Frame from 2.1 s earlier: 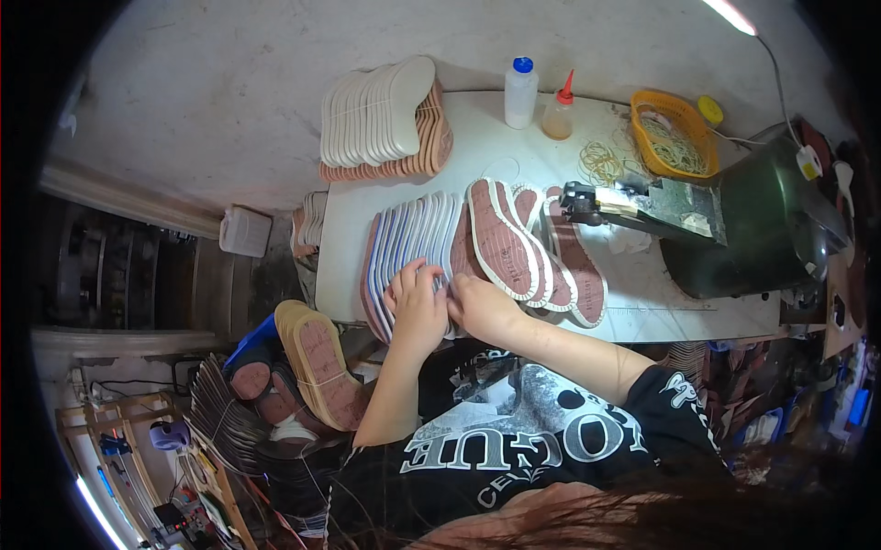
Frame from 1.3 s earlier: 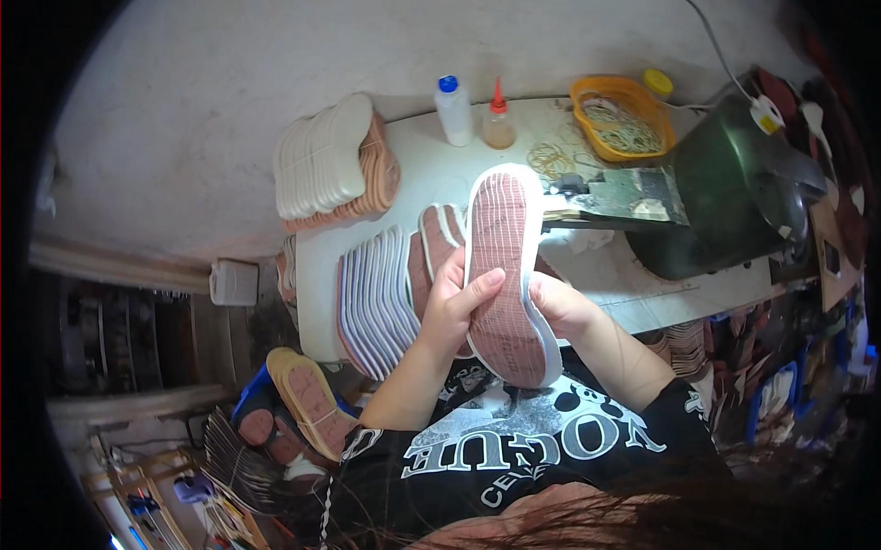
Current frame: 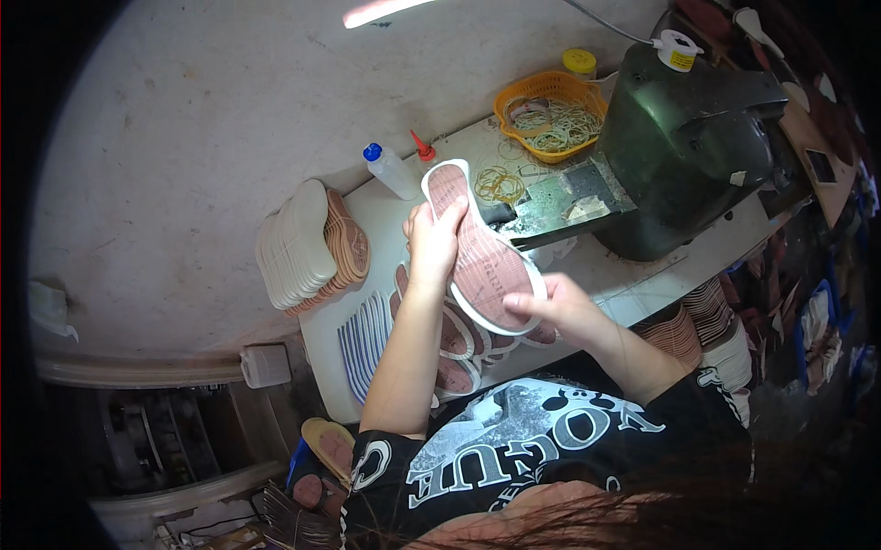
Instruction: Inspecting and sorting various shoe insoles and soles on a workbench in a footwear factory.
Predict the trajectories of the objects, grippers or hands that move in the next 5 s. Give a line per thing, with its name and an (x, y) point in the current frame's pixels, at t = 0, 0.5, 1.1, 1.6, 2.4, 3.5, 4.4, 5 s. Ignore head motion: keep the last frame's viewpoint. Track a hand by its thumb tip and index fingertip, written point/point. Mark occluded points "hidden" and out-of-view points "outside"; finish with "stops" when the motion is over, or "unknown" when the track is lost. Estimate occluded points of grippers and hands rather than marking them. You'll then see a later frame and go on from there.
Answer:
pink insole with white edging: (475, 250) (460, 248) (436, 234) (419, 264) (501, 298) (464, 238) (427, 272) (509, 306)
left hand: (459, 200)/(452, 208) (469, 248)/(475, 199) (455, 235)/(436, 222) (451, 240)/(428, 244) (476, 270)/(462, 298) (432, 186)/(406, 170) (468, 242)/(448, 250) (482, 245)/(466, 279)
right hand: (511, 300)/(499, 299) (486, 282)/(472, 295) (477, 255)/(457, 267) (480, 245)/(465, 265) (493, 286)/(488, 283) (476, 273)/(465, 287) (488, 241)/(472, 257) (497, 276)/(491, 283)

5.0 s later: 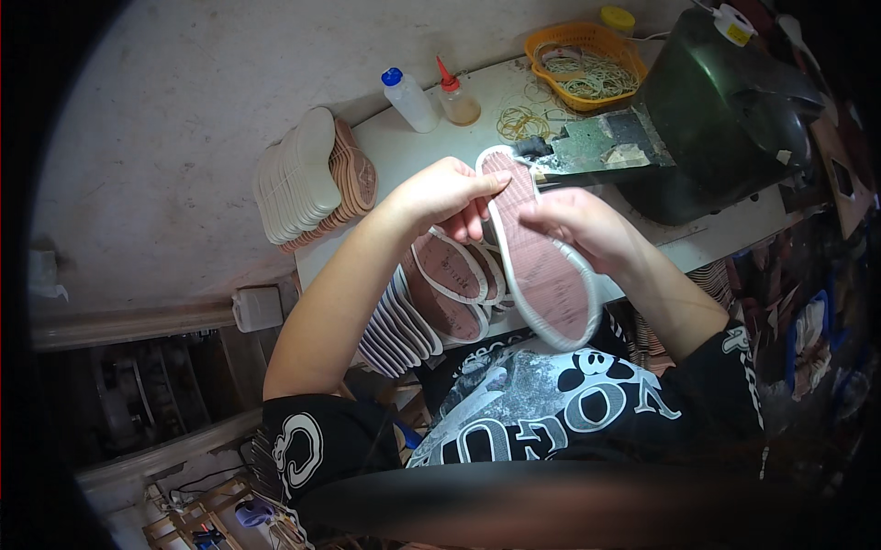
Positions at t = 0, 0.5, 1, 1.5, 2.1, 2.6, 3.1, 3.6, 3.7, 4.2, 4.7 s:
pink insole with white edging: (534, 247) (527, 206) (448, 262) (431, 277) (426, 265) (421, 263) (424, 249) (431, 235) (429, 246) (424, 252) (418, 258)
pink insole with white edging: hidden hidden hidden hidden hidden hidden (391, 273) (360, 294) (344, 297) (410, 275) (475, 248)
left hand: (510, 180)/(489, 216) (489, 143)/(462, 185) (423, 221)/(468, 220) (370, 265)/(388, 242) (385, 290)/(374, 287) (413, 287)/(409, 283) (426, 274)/(408, 280) (332, 296)/(341, 279) (314, 308)/(320, 292) (393, 285)/(393, 257) (488, 261)/(482, 244)
right hand: (526, 213)/(517, 222) (558, 219)/(539, 216) (471, 318)/(459, 303) (461, 331)/(459, 280) (462, 298)/(437, 254) (464, 281)/(445, 264) (473, 272)/(459, 254) (477, 256)/(465, 234) (465, 266)/(451, 245) (461, 307)/(451, 289) (496, 283)/(498, 286)

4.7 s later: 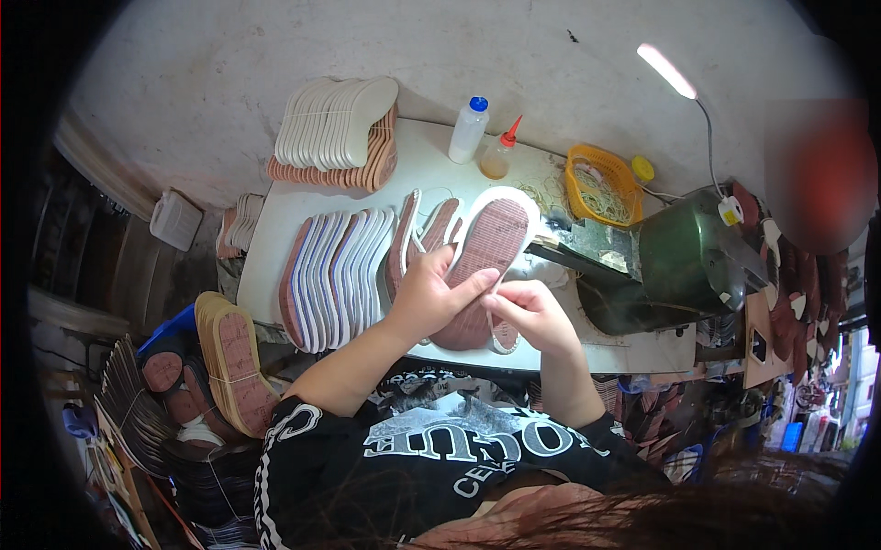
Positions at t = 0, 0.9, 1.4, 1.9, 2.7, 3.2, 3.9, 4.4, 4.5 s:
pink insole with white edging: (482, 268) (507, 240) (515, 238) (511, 217) (474, 208) (491, 268) (512, 262) (518, 242) (518, 234)
left hand: (496, 281)/(485, 269) (515, 195)/(506, 189) (517, 188)/(506, 194) (509, 226)/(533, 206) (507, 217)/(482, 209) (519, 224)/(479, 246) (508, 221)/(481, 231) (509, 190)/(483, 207) (509, 182)/(478, 200)
right hand: (485, 304)/(478, 309) (515, 292)/(503, 286) (513, 298)/(498, 295) (514, 249)/(499, 249) (533, 235)/(503, 244) (512, 269)/(493, 274) (524, 265)/(507, 263) (517, 292)/(499, 296) (519, 278)/(501, 283)

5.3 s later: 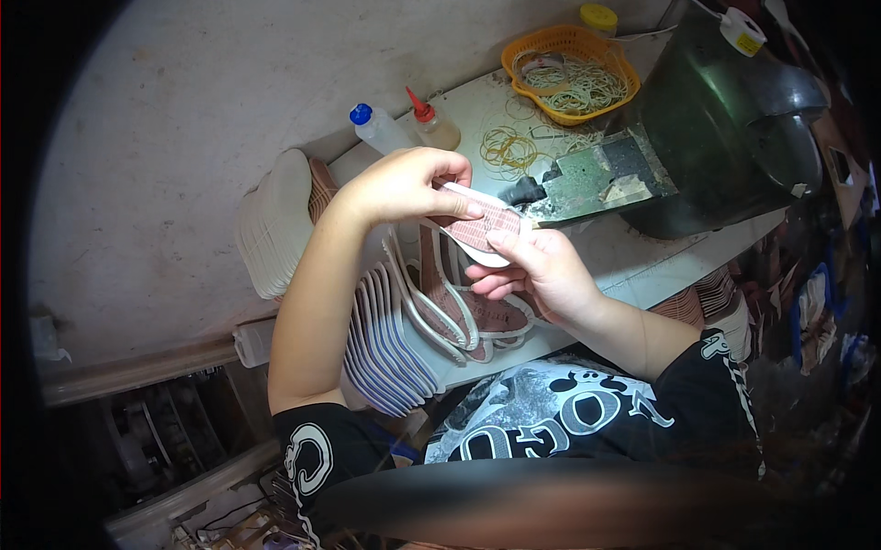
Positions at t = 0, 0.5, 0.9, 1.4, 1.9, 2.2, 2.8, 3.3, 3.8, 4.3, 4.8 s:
pink insole with white edging: (461, 220) (435, 269) (517, 296) (521, 251) (433, 307) (427, 291) (441, 312) stops
pink insole with white edging: hidden hidden hidden hidden hidden hidden (382, 337) (422, 299) (483, 305) (464, 254) (493, 230)
left hand: (473, 215)/(452, 200) (476, 228)/(454, 238) (496, 232)/(483, 267) (480, 191)/(453, 235) (387, 298)/(373, 271) (428, 355)/(407, 344) (385, 336)/(382, 344) (425, 345)/(375, 331) (484, 314)/(487, 287) (478, 225)/(466, 200) (476, 170)/(473, 173)
right hand: (499, 236)/(477, 247) (508, 219)/(486, 242) (519, 274)/(505, 283) (554, 266)/(539, 271) (468, 353)/(457, 334) (460, 348)/(444, 287) (471, 352)/(446, 316) (472, 365)/(442, 321) (505, 343)/(492, 337) (517, 322)/(495, 307) (531, 300)/(515, 292)

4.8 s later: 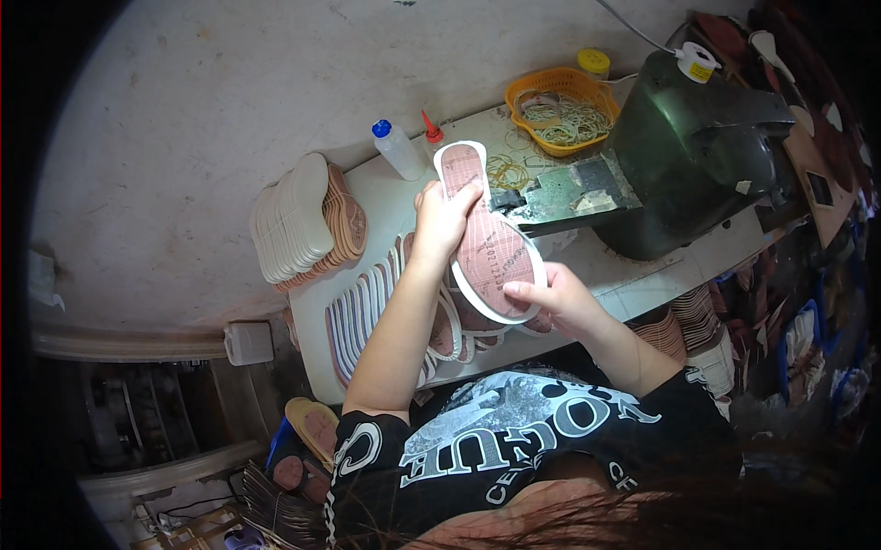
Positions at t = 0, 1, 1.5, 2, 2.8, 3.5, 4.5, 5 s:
pink insole with white edging: (483, 234) (447, 226) (437, 264) (507, 283) (487, 248) (468, 222) (517, 288) (502, 246)
left hand: (474, 184)/(472, 188) (474, 210)/(453, 207) (466, 223)/(445, 235) (485, 237)/(475, 268) (457, 204)/(448, 231) (471, 223)/(465, 202) (494, 225)/(470, 265) (473, 182)/(458, 216)
right hand: (510, 291)/(497, 287) (487, 231)/(468, 249) (493, 227)/(479, 241) (515, 267)/(509, 274) (507, 309)/(497, 310) (485, 235)/(471, 252) (520, 301)/(509, 301) (524, 247)/(508, 258)

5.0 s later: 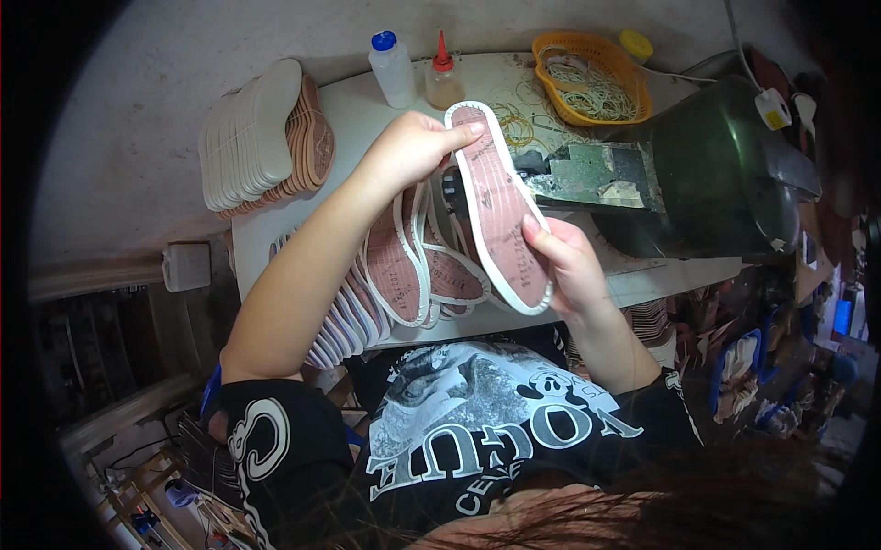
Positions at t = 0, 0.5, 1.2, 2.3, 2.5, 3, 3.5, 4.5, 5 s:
pink insole with white edging: (497, 209) (381, 240) (364, 220) stops
pink insole with white edging: hidden hidden (401, 251) (481, 214) (479, 211) (455, 221) (471, 209) (469, 190) (450, 169)
left hand: (482, 129)/(453, 164) (277, 276)/(257, 288) (393, 245)/(392, 220) (486, 156)/(457, 141) (482, 151)/(456, 142) (471, 207)/(441, 162) (480, 162)/(438, 141) (495, 135)/(474, 88) (473, 173)/(449, 146)
right hand: (530, 220)/(506, 227) (415, 279)/(417, 222) (436, 308)/(432, 264) (506, 235)/(487, 228) (517, 226)/(499, 226) (486, 267)/(478, 279) (499, 211)/(489, 224) (489, 236)/(473, 243) (499, 198)/(474, 209)

